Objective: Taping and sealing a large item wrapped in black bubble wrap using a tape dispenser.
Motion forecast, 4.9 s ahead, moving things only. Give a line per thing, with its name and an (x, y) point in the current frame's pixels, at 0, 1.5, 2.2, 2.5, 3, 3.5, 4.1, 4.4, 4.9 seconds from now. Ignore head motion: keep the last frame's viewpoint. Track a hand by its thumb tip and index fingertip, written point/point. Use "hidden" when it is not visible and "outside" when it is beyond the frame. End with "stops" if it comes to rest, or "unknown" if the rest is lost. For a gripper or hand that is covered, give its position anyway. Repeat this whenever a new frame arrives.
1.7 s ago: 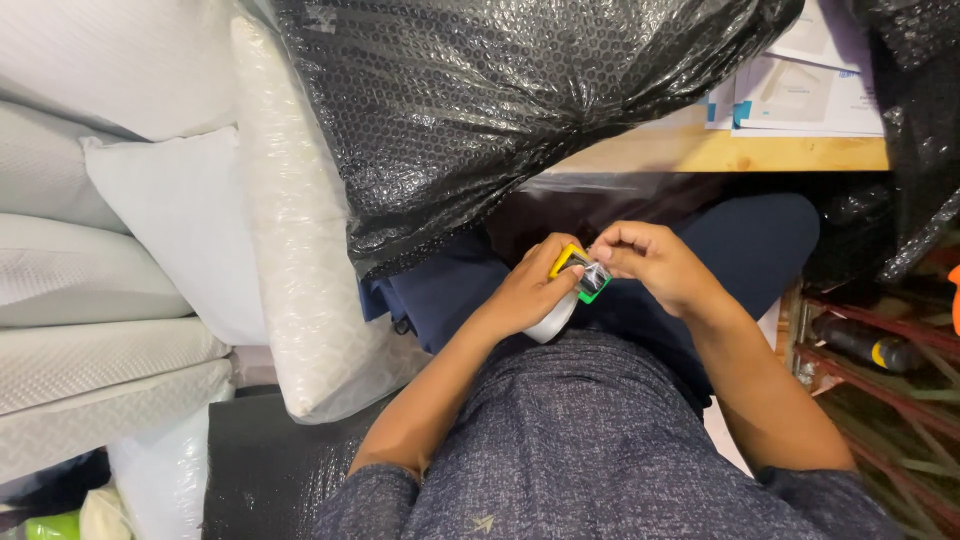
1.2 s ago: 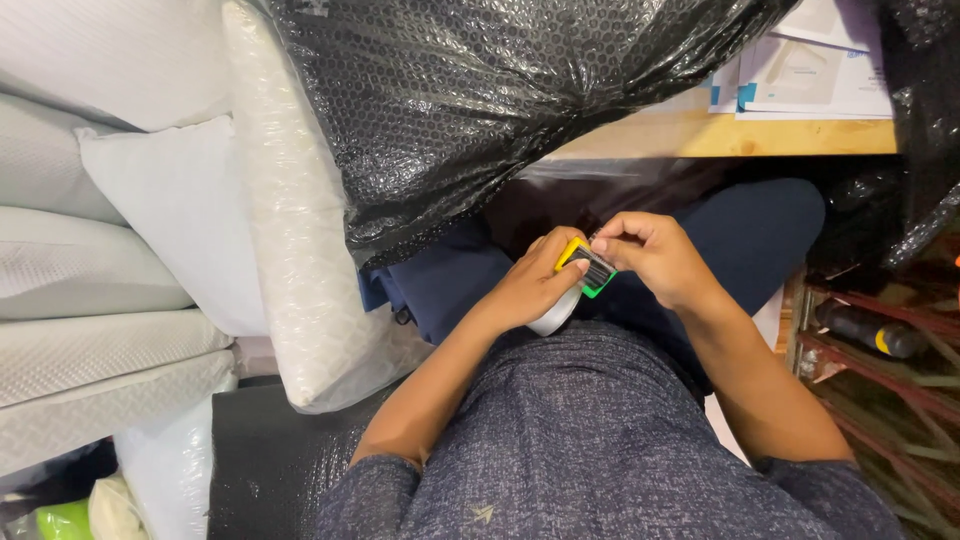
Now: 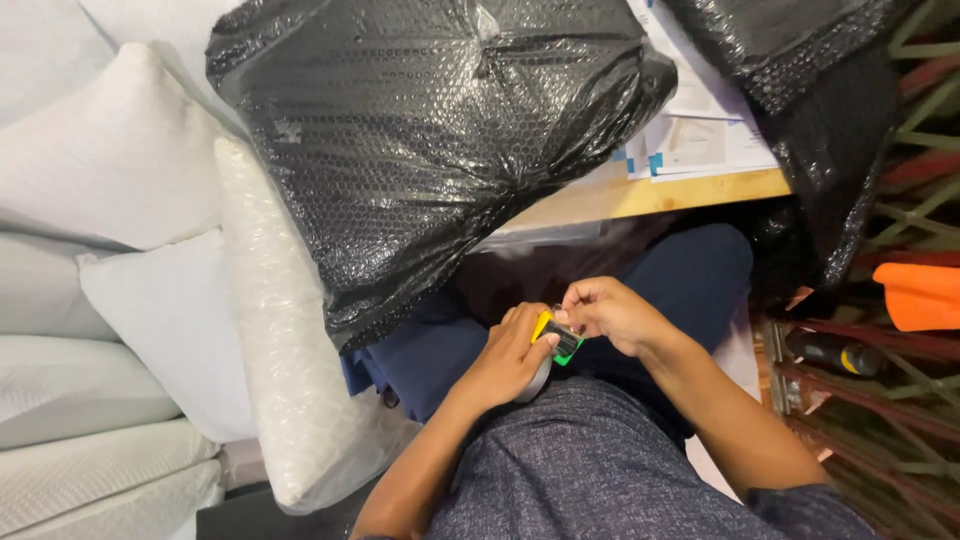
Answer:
tape dispenser with tape roll: (546, 351) (657, 255) (727, 162) stops
piece of clear tape: hidden hidden hidden (691, 226) (553, 298) (494, 327) (449, 327) (432, 312) (418, 325)
left hand: (557, 336)/(554, 320) (600, 169)/(638, 174) (518, 301)/(522, 286) (549, 295)/(544, 266) (549, 282)/(547, 272) (480, 313)/(485, 307) (430, 313)/(437, 309) (416, 309)/(418, 305) (397, 323)/(396, 308)
right hand: (558, 318)/(561, 315) (674, 257)/(667, 251) (733, 170)/(736, 165) (695, 206)/(701, 193) (545, 279)/(550, 253) (490, 312)/(488, 278) (470, 383)/(442, 273) (457, 295)/(436, 328) (439, 316)/(439, 313)

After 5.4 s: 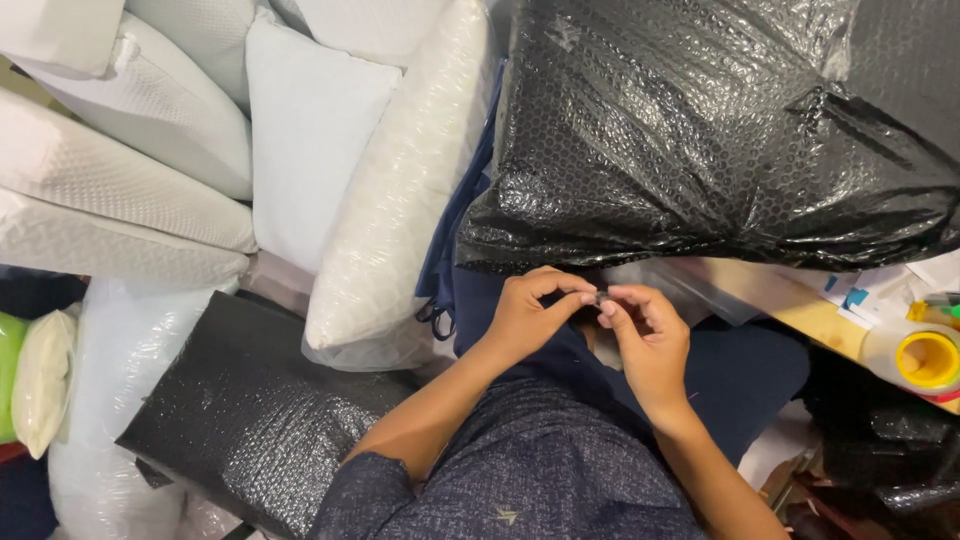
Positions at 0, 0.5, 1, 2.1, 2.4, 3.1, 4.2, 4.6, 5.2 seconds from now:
black bubble-wrapped package: (727, 120) (727, 120) (727, 120) (699, 120) (702, 119) (703, 121) (702, 115) (693, 114) (693, 116)
piece of clear tape: (598, 299) (564, 310) (587, 291) (591, 255) (606, 233) (624, 241) (546, 242) (505, 262) (521, 215)
left hand: (594, 297)/(594, 286) (565, 304)/(567, 299) (461, 276)/(474, 255) (454, 202)/(459, 202) (455, 195)/(464, 198) (450, 182)/(460, 192) (472, 201)/(478, 209) (472, 203)/(475, 211) (444, 220)/(450, 196)
right hand: (603, 301)/(609, 289) (574, 307)/(599, 258) (586, 289)/(590, 290) (583, 264)/(585, 262) (593, 244)/(611, 232) (602, 257)/(630, 245) (546, 251)/(557, 241) (507, 267)/(510, 260) (514, 228)/(524, 216)

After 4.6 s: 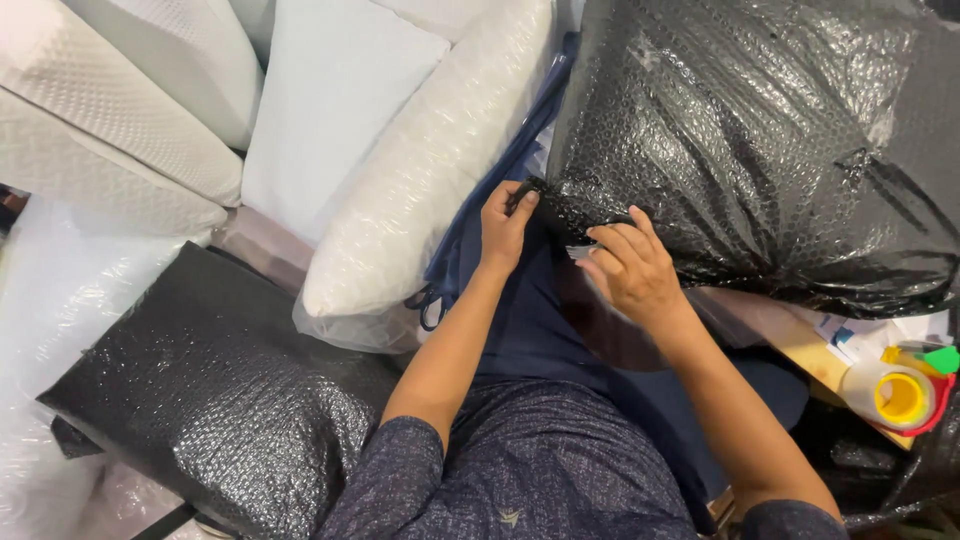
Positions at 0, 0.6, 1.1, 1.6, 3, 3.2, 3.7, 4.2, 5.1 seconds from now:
black bubble-wrapped package: (765, 143) (759, 145) (758, 145) (773, 140) (760, 134) (758, 136) (740, 133) (750, 136) (762, 129)
piece of clear tape: (582, 252) (592, 209) (600, 195) (586, 183) (582, 150) (582, 151) (583, 148) (590, 139) (600, 141)
left hand: (534, 189)/(533, 198) (510, 200)/(516, 178) (540, 172)/(543, 172) (550, 166)/(547, 170) (535, 178)/(528, 165) (539, 182)/(524, 181) (562, 207)/(545, 168) (567, 194)/(553, 166) (574, 207)/(565, 172)
right hand: (579, 258)/(592, 250) (580, 221)/(597, 210) (583, 223)/(608, 202) (566, 211)/(598, 190) (557, 187)/(591, 158) (557, 187)/(592, 159) (560, 186)/(590, 158) (587, 180)/(600, 145) (604, 151)/(603, 153)

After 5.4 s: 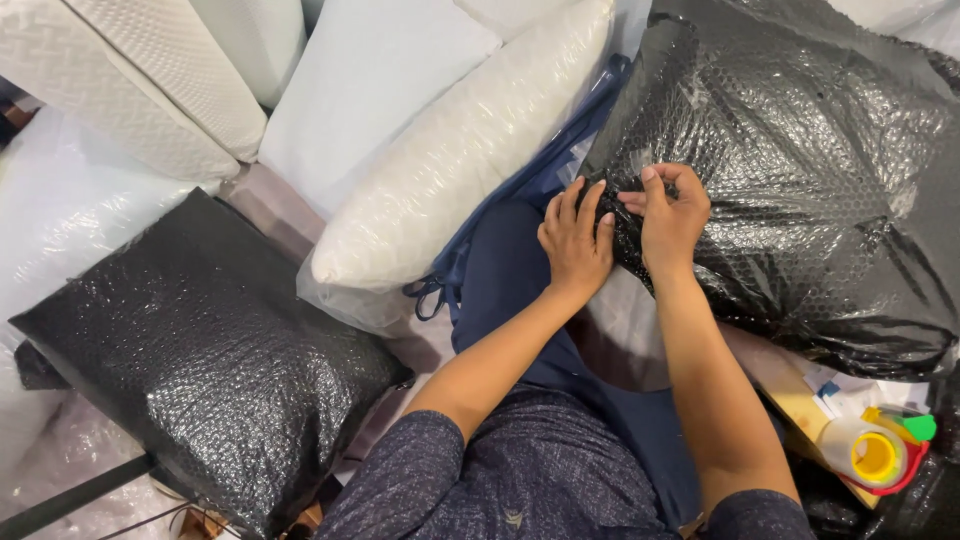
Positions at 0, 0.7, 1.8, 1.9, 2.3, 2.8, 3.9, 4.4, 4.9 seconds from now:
black bubble-wrapped package: (792, 180) (789, 177) (769, 164) (775, 166) (780, 172) (786, 169) (790, 170) (784, 166) (780, 170)
piece of clear tape: (642, 160) hidden (663, 125) (644, 122) (589, 157) (586, 159) (588, 160) (587, 156) (585, 151)
right hand: (654, 169)/(647, 172) (692, 139)/(692, 145) (687, 123)/(679, 125) (662, 122)/(657, 123) (601, 149)/(600, 148) (595, 154)/(598, 153) (602, 149)/(605, 157) (614, 148)/(612, 161) (592, 139)/(598, 141)

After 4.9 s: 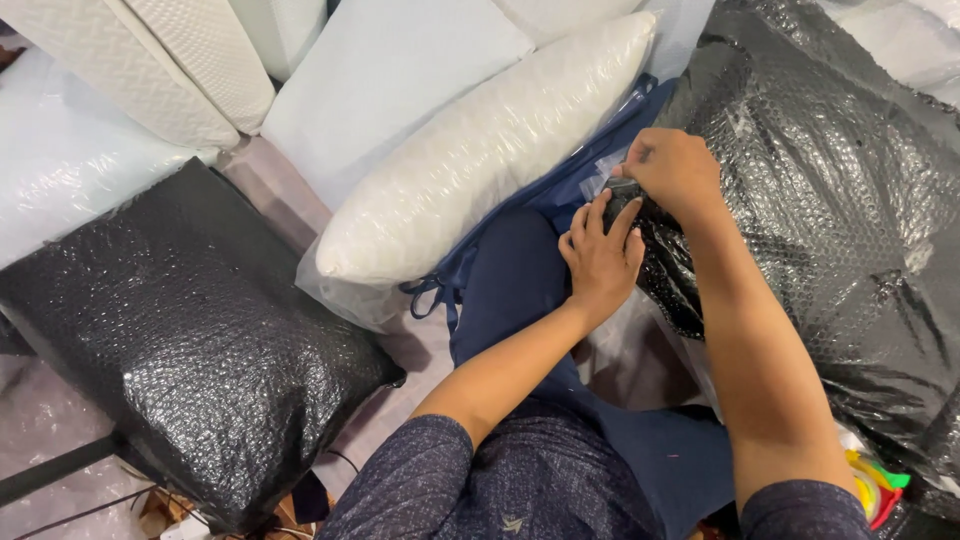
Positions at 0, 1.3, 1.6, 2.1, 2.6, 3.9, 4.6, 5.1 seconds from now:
black bubble-wrapped package: (818, 225) (823, 225) (833, 237) (856, 244) (853, 249) (819, 234) (845, 251) (851, 251)
left hand: (636, 229)/(636, 205) (632, 226)/(632, 205) (631, 234)/(614, 196) (645, 232)/(636, 189) (642, 219)/(640, 177) (647, 178)/(619, 146) (870, 467)/(912, 442) (899, 476)/(900, 441)
right hand: (625, 165)/(631, 168) (614, 212)/(624, 190) (611, 219)/(625, 182) (691, 219)/(715, 174) (894, 480)/(958, 480) (839, 467)/(899, 472) (881, 468)/(903, 472) (896, 435)/(896, 435)

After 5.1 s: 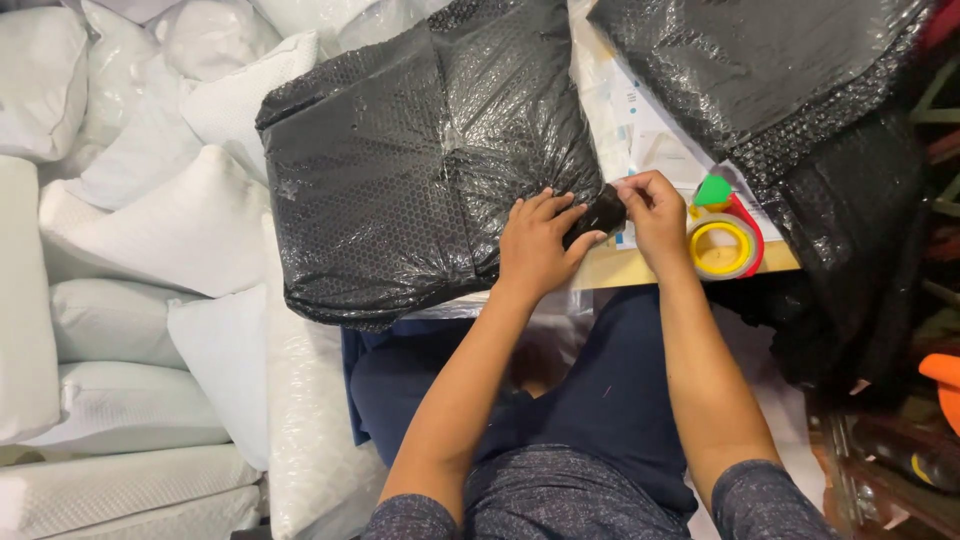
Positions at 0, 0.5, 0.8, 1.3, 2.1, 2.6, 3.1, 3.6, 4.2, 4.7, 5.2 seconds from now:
black bubble-wrapped package: (435, 165) (429, 161) (432, 157) (432, 163) (431, 162) (429, 169) (422, 169) (433, 172) (408, 215) (404, 250) (377, 260)
left hand: (601, 235)/(585, 210) (597, 203)/(575, 208) (595, 210)/(597, 185) (592, 207)/(591, 183) (590, 212)/(587, 185) (587, 211)/(583, 186) (519, 233)/(507, 193) (310, 338)/(315, 341) (283, 317)/(243, 325) (241, 342)/(231, 355) (309, 353)/(292, 358)
right hand: (622, 187)/(622, 187) (604, 188)/(607, 185) (603, 185)/(605, 184) (603, 190)/(615, 180) (602, 214)/(596, 190) (600, 219)/(592, 186) (590, 223)/(592, 184) (564, 106)/(579, 112) (493, 219)/(522, 200) (537, 285)/(567, 261) (399, 220)/(442, 178)

